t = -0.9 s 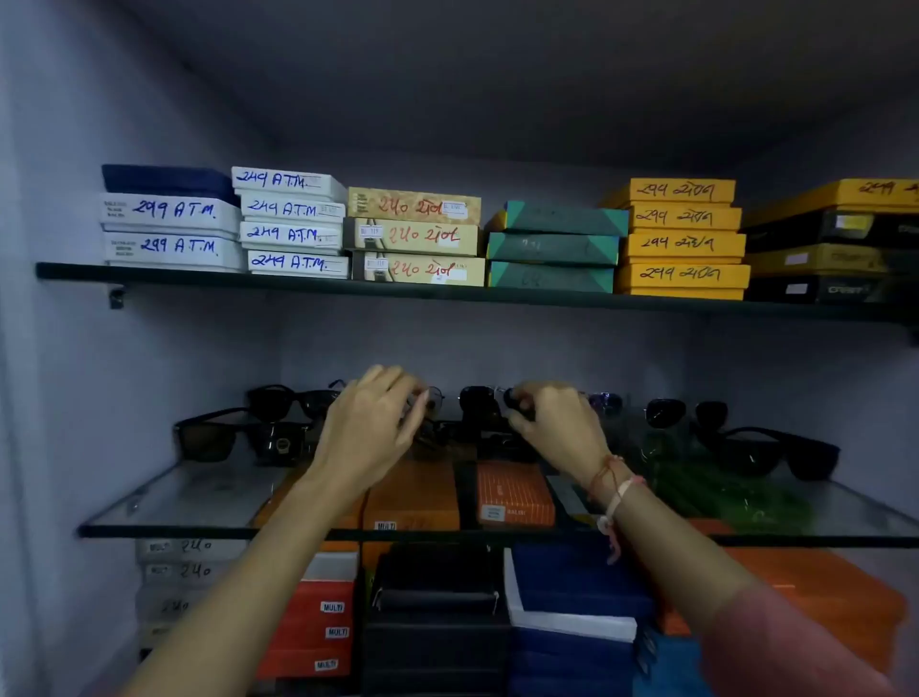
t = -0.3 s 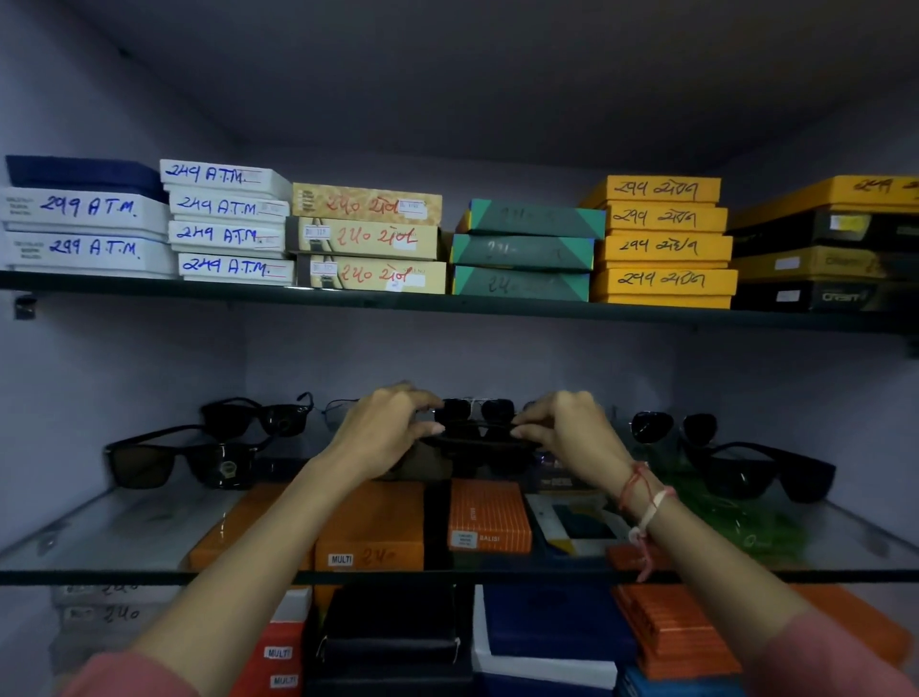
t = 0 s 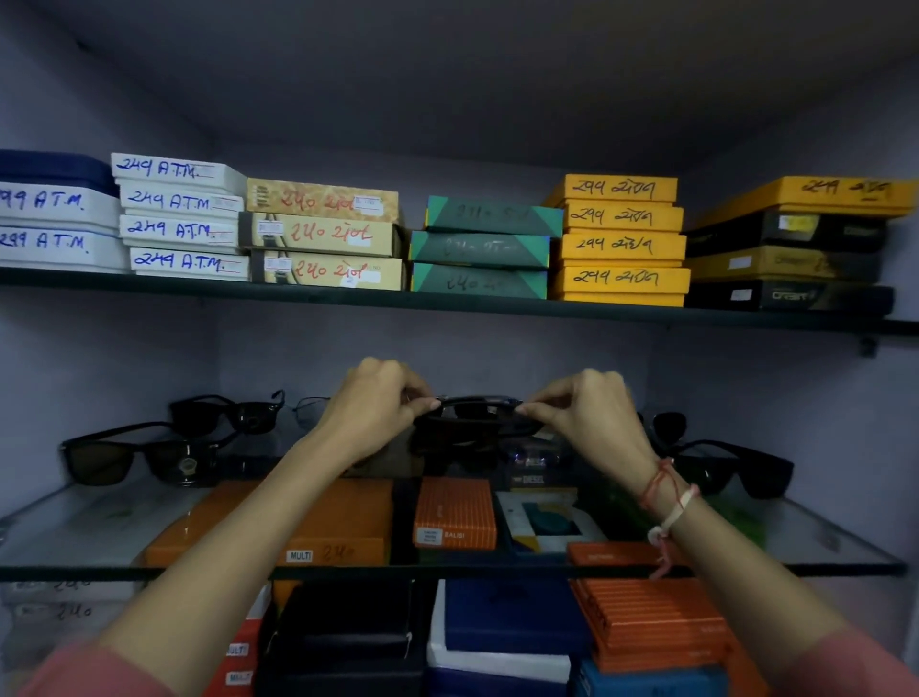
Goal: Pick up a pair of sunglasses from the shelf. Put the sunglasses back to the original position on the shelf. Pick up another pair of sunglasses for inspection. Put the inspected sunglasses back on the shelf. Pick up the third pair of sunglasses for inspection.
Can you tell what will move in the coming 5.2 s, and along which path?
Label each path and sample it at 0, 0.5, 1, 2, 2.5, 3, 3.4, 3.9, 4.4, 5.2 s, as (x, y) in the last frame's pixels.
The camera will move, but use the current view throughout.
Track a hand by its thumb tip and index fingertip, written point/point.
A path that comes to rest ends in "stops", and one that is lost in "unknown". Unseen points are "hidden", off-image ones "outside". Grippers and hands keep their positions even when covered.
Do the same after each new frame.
black sunglasses: (477, 421) (576, 439) (603, 468) (523, 460) stops
dark-framed tinted sunglasses: hidden (515, 448) (515, 448) (435, 437) (406, 407) (441, 421) (459, 443) (459, 464) stops
brown-lens sunglasses: hidden (356, 449) (356, 449) (356, 449) (356, 449) (356, 449) (356, 449) (356, 449) (348, 440) (310, 399)
left hand: (438, 396)/(432, 393) (515, 405)/(497, 420) (539, 434)/(526, 443) (422, 427)/(413, 424) (379, 360)/(380, 393) (404, 396)/(383, 395) (401, 418)/(377, 403) (410, 440)/(390, 440) (352, 436)/(329, 430) (295, 389)/(274, 385)
right hand: (519, 404)/(525, 400) (624, 409)/(633, 414) (636, 440)/(671, 446) (487, 416)/(487, 392) (459, 404)/(463, 395) (481, 400)/(484, 388) (516, 412)/(521, 433) (500, 430)/(513, 425) (464, 401)/(479, 387) (354, 369)/(366, 373)

